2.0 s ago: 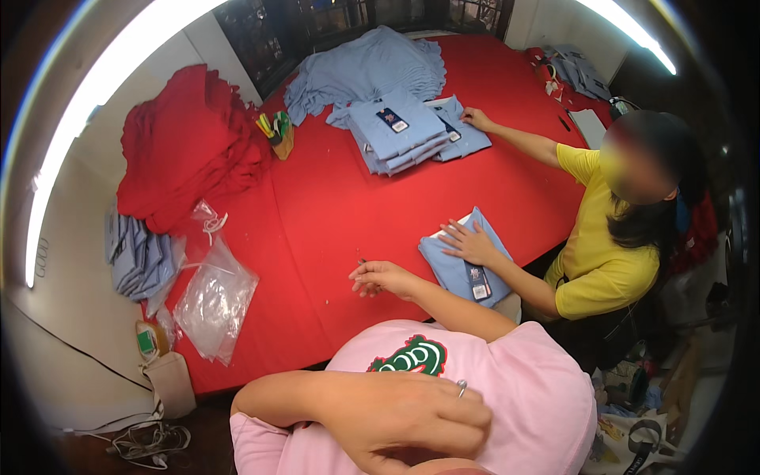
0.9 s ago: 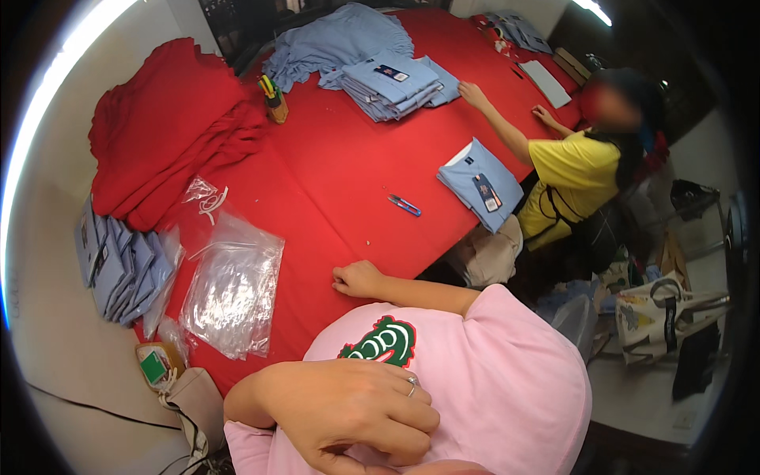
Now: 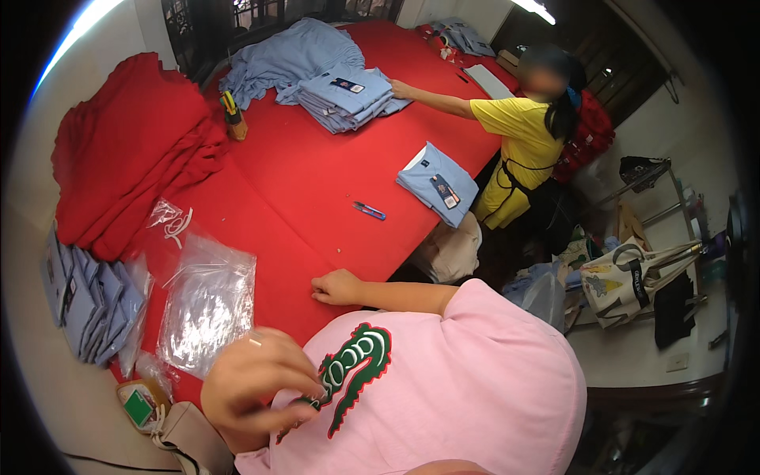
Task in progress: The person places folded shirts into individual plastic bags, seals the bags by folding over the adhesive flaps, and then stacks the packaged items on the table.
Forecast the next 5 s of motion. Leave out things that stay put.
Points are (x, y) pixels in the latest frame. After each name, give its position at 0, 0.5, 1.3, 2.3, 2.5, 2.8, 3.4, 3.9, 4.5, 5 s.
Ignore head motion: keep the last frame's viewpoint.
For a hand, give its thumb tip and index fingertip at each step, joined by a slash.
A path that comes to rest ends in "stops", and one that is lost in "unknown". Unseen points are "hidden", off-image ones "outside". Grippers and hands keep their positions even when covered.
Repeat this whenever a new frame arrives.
clear plastic bag: hidden hidden (198, 291) (211, 228) (226, 221) (231, 231) (346, 205) (469, 310) (501, 316) (501, 287)
stack of clear plastic bags: (208, 304) (208, 304) (206, 320) (213, 322) (213, 322) (213, 322) (211, 324) stops
left hand: (318, 413)/(319, 390) (211, 352)/(195, 346) (200, 331)/(200, 328) (218, 303)/(190, 290) (214, 307)/(189, 296) (211, 268)/(189, 259) (211, 275)/(185, 268) (295, 234)/(297, 228) (438, 227)/(433, 225) (420, 183)/(402, 178)
right hand: (314, 296)/(322, 292) (317, 295)/(321, 289) (248, 328)/(228, 325) (196, 181)/(194, 179) (236, 174)/(233, 171) (235, 192)/(238, 190) (391, 186)/(397, 187) (488, 335)/(489, 337) (497, 331)/(495, 333) (498, 323)/(493, 325)

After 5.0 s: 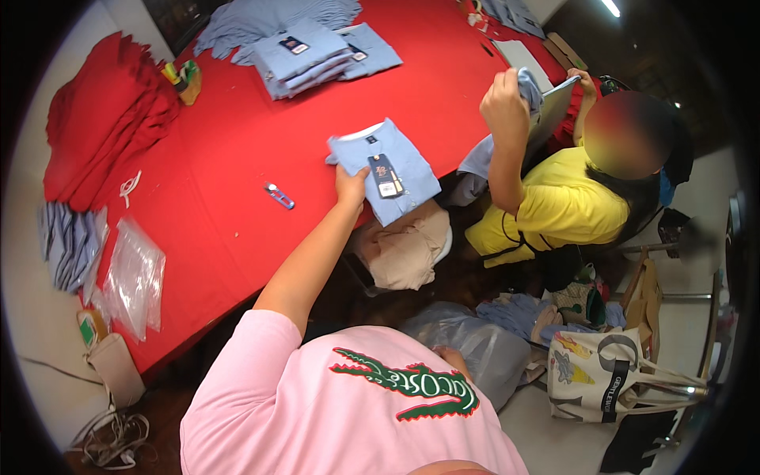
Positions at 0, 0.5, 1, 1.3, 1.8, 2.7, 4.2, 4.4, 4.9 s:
folded light blue shirt with tag: (384, 170) (215, 246) (207, 255) stops
clear plastic bag: (443, 316) (438, 270) (205, 248) (204, 275) (204, 271) (244, 276) (337, 289) (339, 286) (289, 321)
left hand: (367, 166)/(351, 156) (199, 246)/(189, 232) (180, 265)/(172, 257) (194, 273)/(181, 263) (219, 297)/(188, 270) (224, 286)/(222, 273) (340, 293)/(343, 266) (315, 295)/(311, 287) (269, 333)/(275, 339)
right hand: (433, 351)/(429, 351) (452, 244)/(456, 228) (214, 310)/(205, 291) (209, 265)/(210, 254) (190, 240)/(188, 233) (275, 237)/(269, 230) (355, 287)/(349, 284) (358, 282)/(356, 280) (299, 295)/(302, 297)

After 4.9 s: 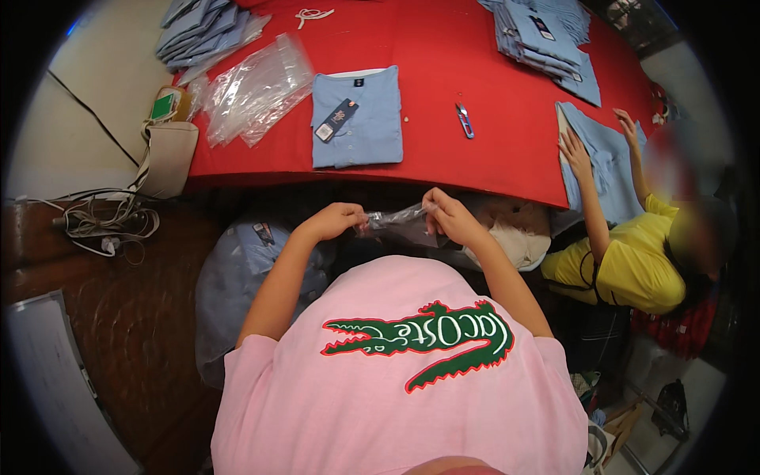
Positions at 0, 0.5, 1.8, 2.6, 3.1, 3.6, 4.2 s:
clear plastic bag: (395, 222) (364, 165) (386, 228) (378, 202) (360, 187) (357, 185) (361, 177)
left hand: (364, 221)/(365, 229) (329, 151)/(321, 153) (346, 237)/(345, 234) (349, 207)/(347, 206) (317, 189)/(311, 190) (312, 165)/(312, 169) (325, 152)/(320, 151)
right hand: (427, 206)/(426, 210) (399, 145)/(402, 146) (422, 219)/(421, 213) (421, 187)/(422, 184) (403, 170)/(408, 165) (404, 167)/(411, 164) (408, 163)/(413, 162)

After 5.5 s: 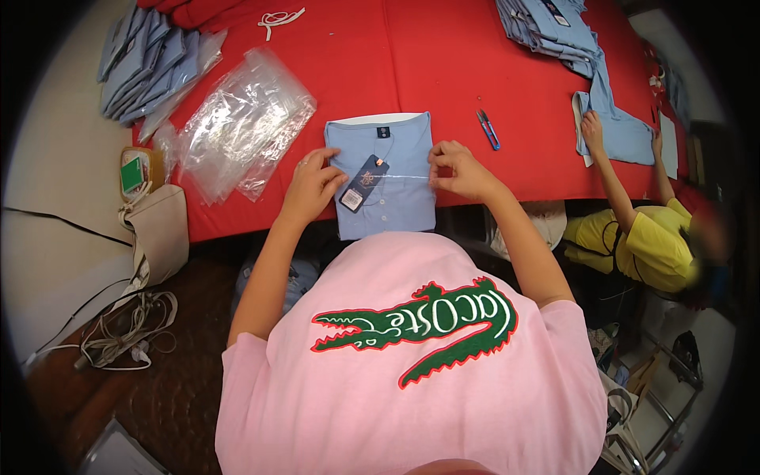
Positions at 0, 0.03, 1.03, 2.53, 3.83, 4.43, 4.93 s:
folded light blue shirt with tag: (381, 176) (381, 176) (381, 144) (439, 74) (446, 149) (448, 169) (434, 160)
clear plastic bag: (385, 208) (385, 208) (380, 163) (426, 96) (440, 162) (443, 181) (430, 170)
left hand: (344, 180)/(342, 176) (344, 177)/(341, 173) (329, 98)/(325, 97) (428, 124)/(433, 107) (422, 190)/(418, 177) (398, 160)/(418, 130) (423, 147)/(428, 117)
right hand: (433, 186)/(437, 182) (434, 185)/(438, 180) (442, 94)/(447, 92) (453, 185)/(451, 178) (431, 167)/(446, 142) (461, 214)/(463, 190) (395, 217)/(390, 180)

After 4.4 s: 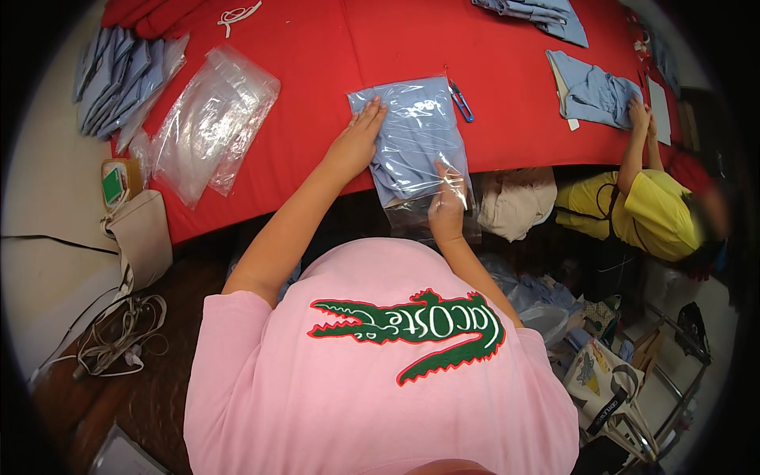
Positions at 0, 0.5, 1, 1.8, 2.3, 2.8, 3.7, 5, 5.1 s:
folded light blue shirt with tag: (412, 139) (392, 130) (392, 130) (392, 130) (384, 126) (384, 124) (387, 124) (431, 93) (457, 84)
clear plastic bag: (416, 154) (401, 145) (394, 144) (388, 135) (387, 126) (386, 125) (387, 124) (431, 93) (457, 84)
left hand: (366, 138)/(384, 105) (391, 122)/(394, 90) (383, 134)/(394, 104) (358, 198)/(379, 179) (352, 156)/(362, 159) (345, 148)/(338, 147) (388, 139)/(390, 107) (329, 79)/(351, 95) (324, 81)/(344, 96)
right hand: (438, 188)/(437, 161) (369, 197)/(359, 159) (424, 229)/(417, 218) (440, 189)/(424, 175) (435, 148)/(427, 154) (437, 140)/(446, 135) (390, 146)/(397, 113) (478, 103)/(470, 99) (511, 86)/(502, 83)

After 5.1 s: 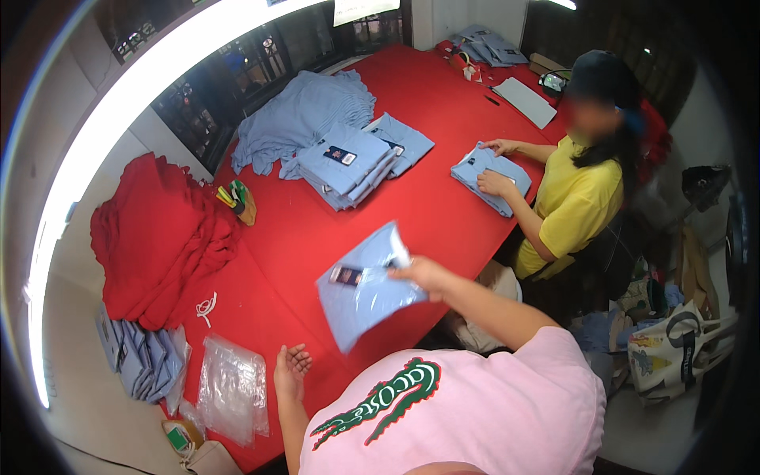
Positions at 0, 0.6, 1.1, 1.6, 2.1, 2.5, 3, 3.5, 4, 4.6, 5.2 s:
folded light blue shirt with tag: (368, 285) (347, 158) stops
clear plastic bag: (368, 285) (347, 158) stops
clear plastic bag: hidden hidden hidden hidden (247, 363) (314, 308) (339, 306) (352, 306) (416, 292) (439, 300) (331, 375)
stack of clear plastic bags: (233, 388) (233, 388) (233, 388) (234, 392) (223, 408) (263, 369) (259, 372) (259, 372) (259, 372) (218, 383) (226, 384)
left hand: (283, 347)/(302, 348) (314, 351)/(317, 349) (250, 398)/(237, 396) (238, 396)/(240, 398) (231, 374)/(235, 368) (260, 335)/(244, 324) unknown
right hand: (387, 271)/(384, 270) (397, 124)/(380, 136) (355, 343)/(355, 346) (308, 390)/(309, 386) (276, 352)/(273, 351) (336, 288)/(342, 276) (352, 270)/(354, 261) (381, 265)/(386, 266) (481, 257)/(482, 256) (447, 296)/(454, 263) (368, 408)/(352, 405)

